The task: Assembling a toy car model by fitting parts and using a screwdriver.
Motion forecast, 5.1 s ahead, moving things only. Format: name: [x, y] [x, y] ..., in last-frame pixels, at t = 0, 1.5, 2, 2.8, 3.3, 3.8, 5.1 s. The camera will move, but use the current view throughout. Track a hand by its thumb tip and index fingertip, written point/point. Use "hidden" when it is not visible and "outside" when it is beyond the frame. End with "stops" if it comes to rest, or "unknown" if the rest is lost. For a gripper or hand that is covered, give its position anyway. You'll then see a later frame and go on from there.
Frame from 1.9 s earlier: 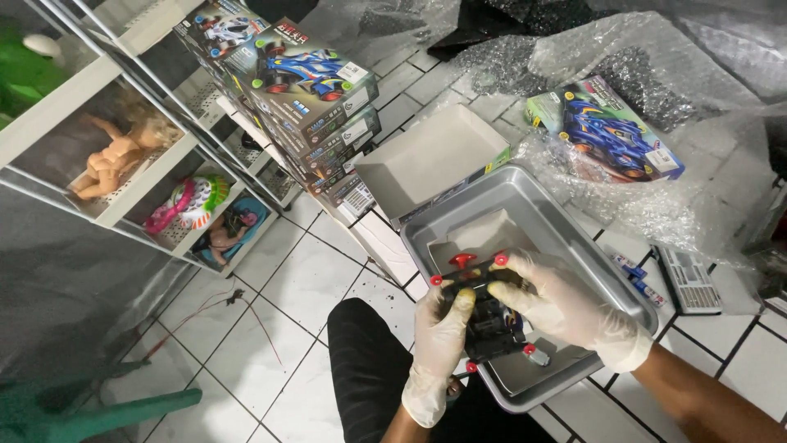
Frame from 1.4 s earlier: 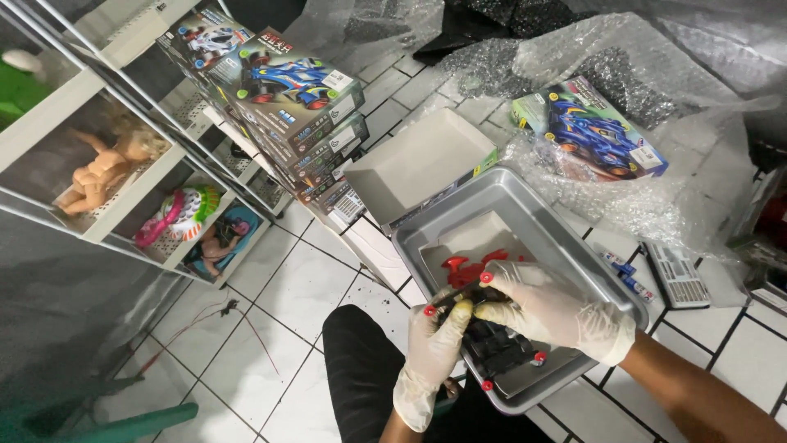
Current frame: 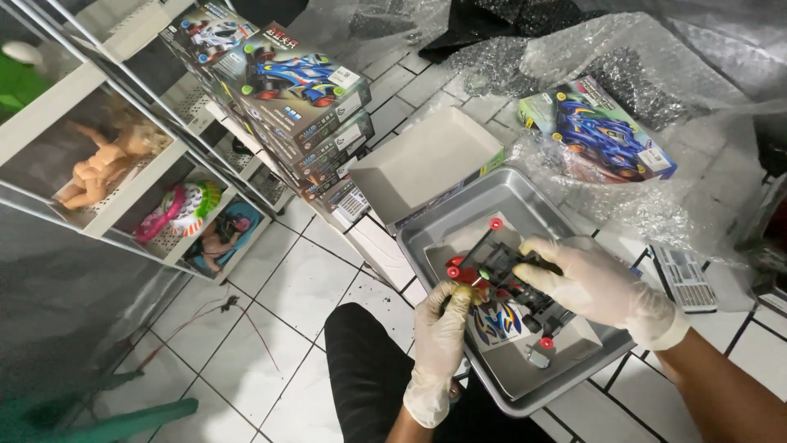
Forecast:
black toy car chassis with red rollers: [516, 284] [511, 275] [505, 267] [534, 303] [533, 315] stops
small black wheel with metal axle: [470, 289] [470, 288] [475, 287] [468, 285] [474, 297] [485, 300] [483, 309]
left hand: [469, 294]/[477, 299] [465, 295]/[471, 284] [470, 301]/[480, 282] [472, 299]/[471, 267] [494, 311]/[486, 281] [514, 314]/[487, 289] [497, 323]/[482, 315]
right hand: [526, 276]/[525, 250] [490, 289]/[489, 242] [496, 278]/[494, 255] [515, 277]/[515, 241] [515, 286]/[504, 270] [514, 309]/[493, 286] [516, 308]/[503, 299]

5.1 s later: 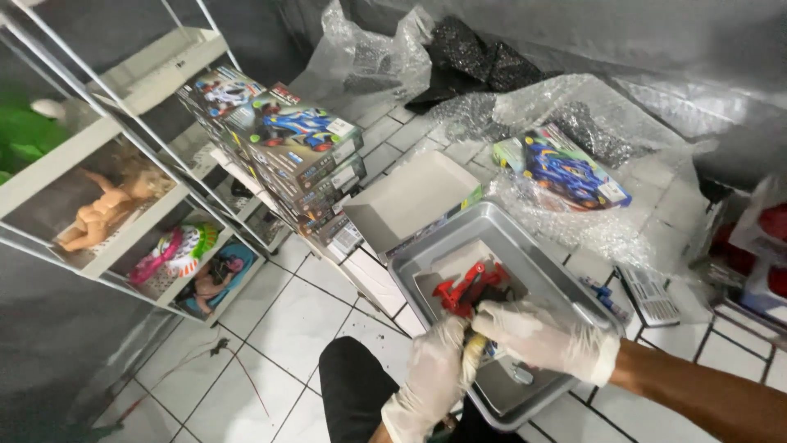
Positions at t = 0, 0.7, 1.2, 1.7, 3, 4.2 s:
black toy car chassis with red rollers: [517, 339] [517, 339] hidden hidden hidden [501, 290]
small black wheel with metal axle: [470, 330] [441, 325] [454, 309] [462, 315] [467, 312] [449, 315]
left hand: [482, 340]/[469, 334] [451, 332]/[445, 321] [464, 324]/[457, 312] [471, 328]/[462, 317] [462, 324]/[460, 313] [464, 314]/[454, 299]
right hand: [500, 329]/[487, 321] [492, 334]/[476, 289] [469, 316]/[461, 292] [476, 322]/[472, 300] [490, 329]/[480, 310] [514, 299]/[506, 267]

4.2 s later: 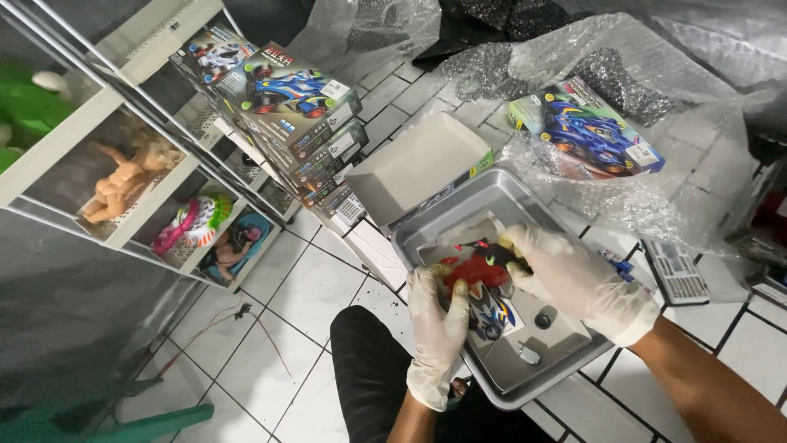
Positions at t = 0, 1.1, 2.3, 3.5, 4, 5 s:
black toy car chassis with red rollers: [507, 260] [480, 301] [482, 301] [387, 286] [380, 298] [456, 319]
small blue-handled screwdriver: hidden hidden hidden hidden [567, 288] [518, 301]
left hand: [461, 288]/[451, 272] [481, 313]/[466, 272] [486, 317]/[478, 266] [367, 295]/[339, 266] [354, 293]/[338, 259] [480, 321]/[464, 277]
right hand: [517, 270]/[509, 237] [491, 277]/[486, 259] [498, 274]/[494, 264] [515, 260]/[515, 245] [563, 268]/[566, 263] [507, 311]/[486, 280]

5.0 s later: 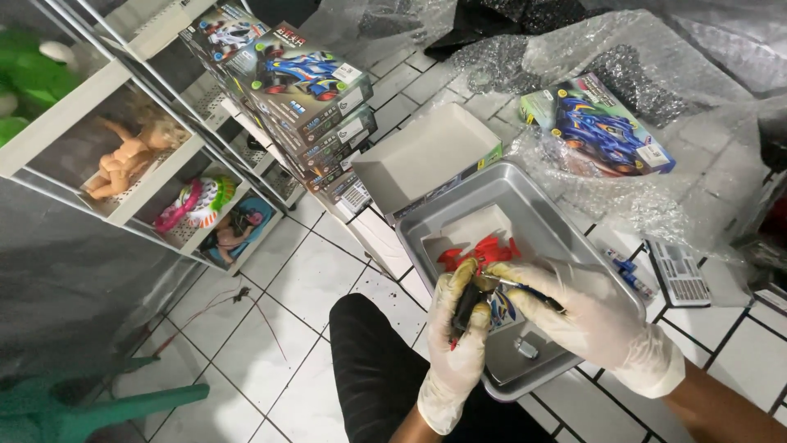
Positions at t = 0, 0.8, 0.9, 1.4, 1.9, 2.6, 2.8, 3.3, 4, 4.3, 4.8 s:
black toy car chassis with red rollers: [466, 308] [469, 317] [474, 317] [490, 313] [498, 302] [497, 300] [499, 301] [496, 298] [498, 297] [494, 294] [504, 310]
small blue-handled screwdriver: [531, 293] [528, 290] [540, 294] [537, 284] [539, 262] [528, 266] [529, 269] [541, 269] [534, 268] [546, 270] [545, 274]
left hand: [490, 311]/[476, 267] [491, 313]/[482, 274] [494, 314]/[488, 274] [507, 308]/[502, 267] [515, 303]/[504, 260] [512, 300]/[504, 256] [510, 304]/[505, 257] [509, 306]/[506, 256] [513, 303]/[508, 256] [506, 302]/[504, 254] [518, 311]/[513, 264]
right hand: [518, 303]/[499, 270] [527, 302]/[513, 278] [529, 300]/[515, 278] [539, 292]/[525, 271] [541, 276]/[526, 260] [535, 278]/[527, 252] [543, 281]/[532, 258] [542, 279]/[535, 261] [542, 272]/[533, 255] [533, 276]/[536, 251] [525, 281]/[526, 268]

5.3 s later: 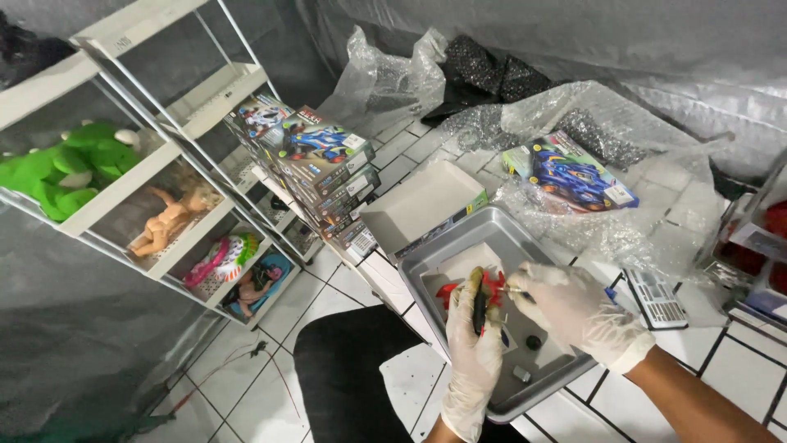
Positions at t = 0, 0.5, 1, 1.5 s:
black toy car chassis with red rollers: [480, 309] [491, 297] [467, 281] [471, 288]
small blue-handled screwdriver: [519, 293] [525, 269] [506, 287] [491, 312]
left hand: [497, 317]/[483, 270] [503, 302]/[492, 258] [487, 276]/[469, 239] [482, 276]/[491, 254]
right hand: [521, 298]/[517, 281] [511, 279]/[511, 263] [508, 290]/[499, 283] [500, 319]/[492, 303]

